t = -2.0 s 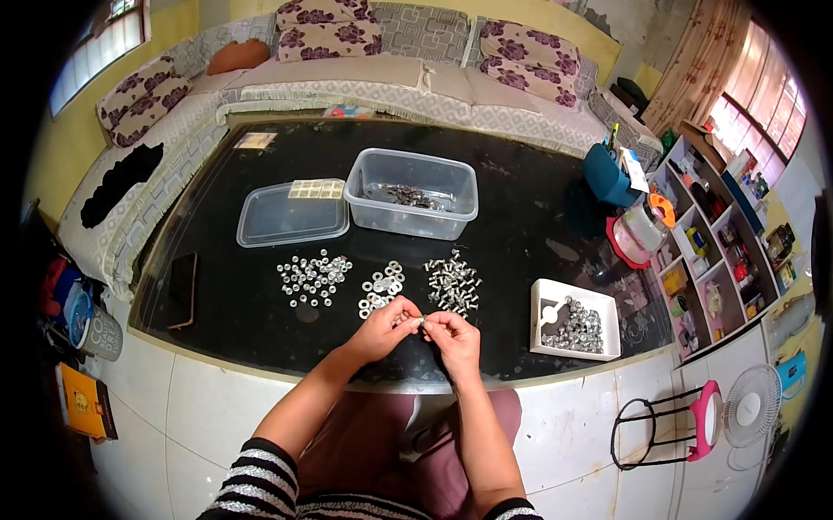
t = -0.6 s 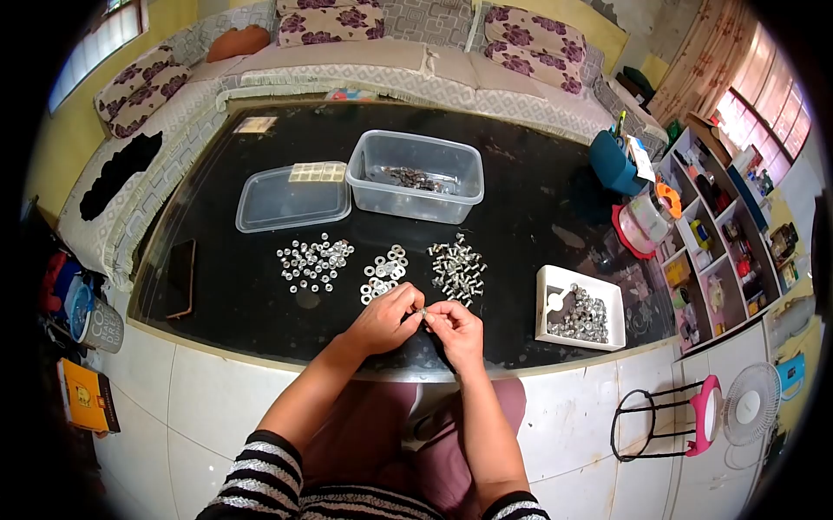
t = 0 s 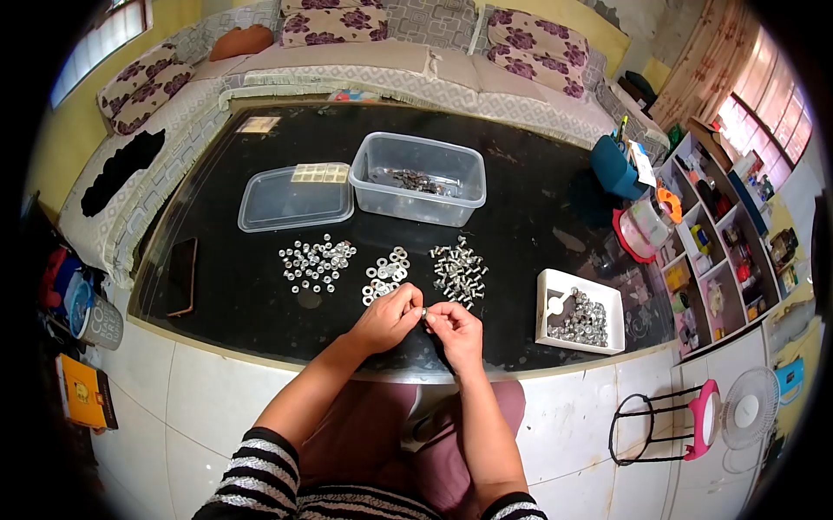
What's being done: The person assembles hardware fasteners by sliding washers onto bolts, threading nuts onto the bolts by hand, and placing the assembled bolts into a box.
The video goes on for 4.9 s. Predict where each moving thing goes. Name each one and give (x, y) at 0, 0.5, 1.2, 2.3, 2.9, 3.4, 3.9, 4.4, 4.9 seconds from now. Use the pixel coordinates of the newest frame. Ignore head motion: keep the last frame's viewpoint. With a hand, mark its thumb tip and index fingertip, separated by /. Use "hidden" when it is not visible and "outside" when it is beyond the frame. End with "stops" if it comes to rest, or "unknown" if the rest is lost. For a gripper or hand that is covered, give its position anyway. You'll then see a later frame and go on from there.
small silver bolt: (424, 313) hidden hidden (437, 298) stops
silver hex nut: (422, 312) hidden hidden hidden (431, 297) (428, 297) (428, 298) (429, 296) hidden
left hand: (419, 311)/(416, 305) (419, 307)/(413, 304) (426, 291)/(419, 301) (430, 302)/(437, 289) (429, 301)/(437, 289) (427, 302)/(436, 286) (425, 299)/(430, 283) (425, 300)/(429, 280) (431, 297)/(433, 288)

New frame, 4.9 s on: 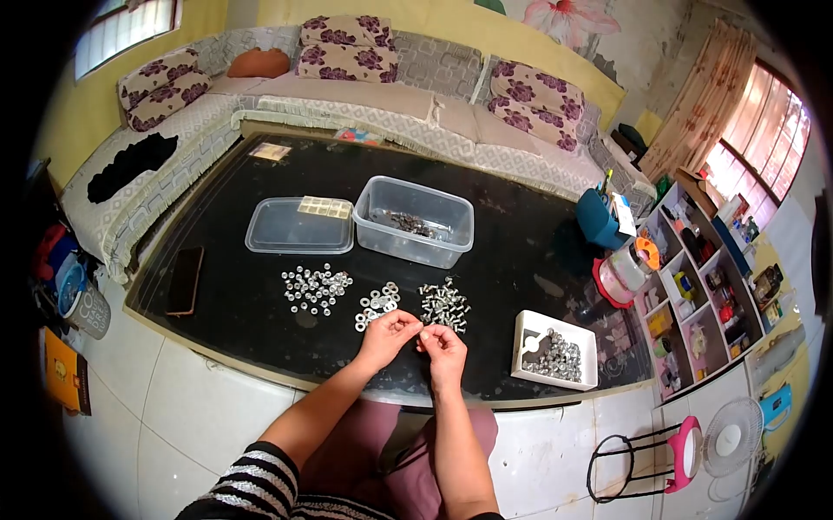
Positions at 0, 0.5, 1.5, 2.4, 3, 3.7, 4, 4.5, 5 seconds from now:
silver hex nut: hidden hidden (423, 329) (420, 328) (420, 329) (313, 294) (294, 297) (306, 298) hidden
left hand: (418, 327)/(420, 319) (416, 328)/(421, 323) (420, 330)/(425, 321) (417, 328)/(419, 325) (416, 327)/(417, 324) (312, 303)/(310, 293) (293, 303)/(290, 292) (308, 307)/(305, 297) (412, 346)/(416, 325)

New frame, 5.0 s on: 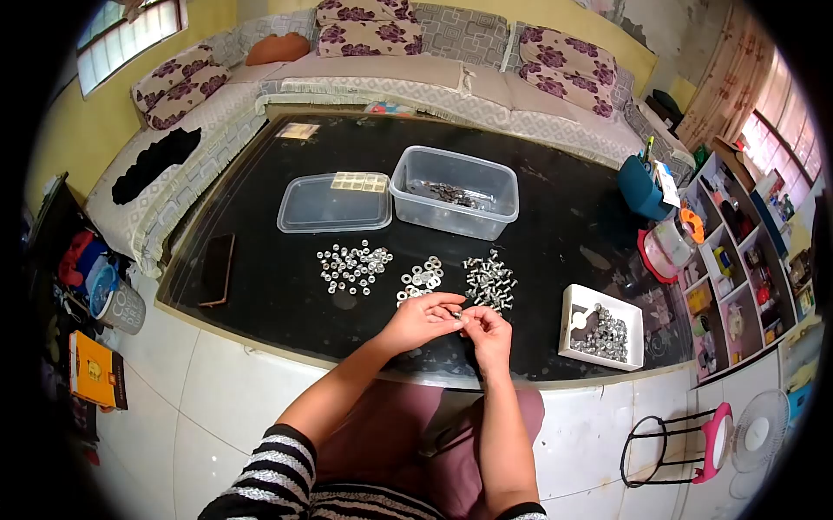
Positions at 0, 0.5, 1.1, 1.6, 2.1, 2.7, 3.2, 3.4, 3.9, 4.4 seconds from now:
small silver bolt: (462, 316) (468, 312) (471, 310) (534, 316) (584, 305) (519, 288) hidden hidden hidden hidden
flat silver washer: (458, 315) (419, 287) (417, 320) hidden hidden hidden hidden hidden hidden hidden
bolt with washer and nut: hidden hidden hidden hidden hidden hidden (605, 310) (596, 309) (586, 293) (485, 309)
left hand: (457, 325)/(461, 302) (417, 298)/(420, 284) (419, 316)/(424, 299) (475, 310)/(478, 301) stops
right hand: (464, 315)/(463, 313) (471, 313)/(471, 312) (477, 311)/(477, 310) (540, 319)/(541, 317) (588, 308)/(587, 307) (527, 285)/(527, 286) (609, 307)/(610, 306) (599, 306)/(602, 305) (586, 291)/(586, 293) (493, 308)/(486, 312)

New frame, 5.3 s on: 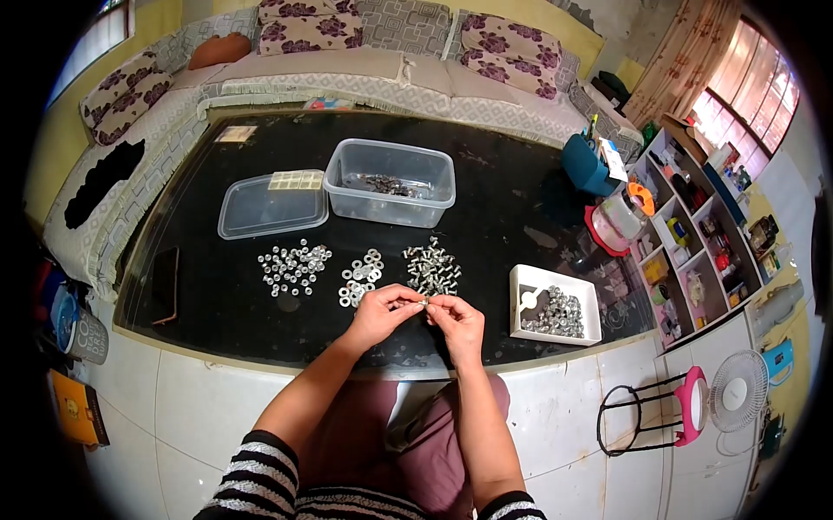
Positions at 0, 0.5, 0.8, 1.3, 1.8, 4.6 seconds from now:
left hand: (419, 307)/(421, 299) (418, 305)/(419, 298) (418, 305)/(419, 299) (418, 303)/(416, 298) (416, 303)/(413, 302) (408, 294)/(404, 298)

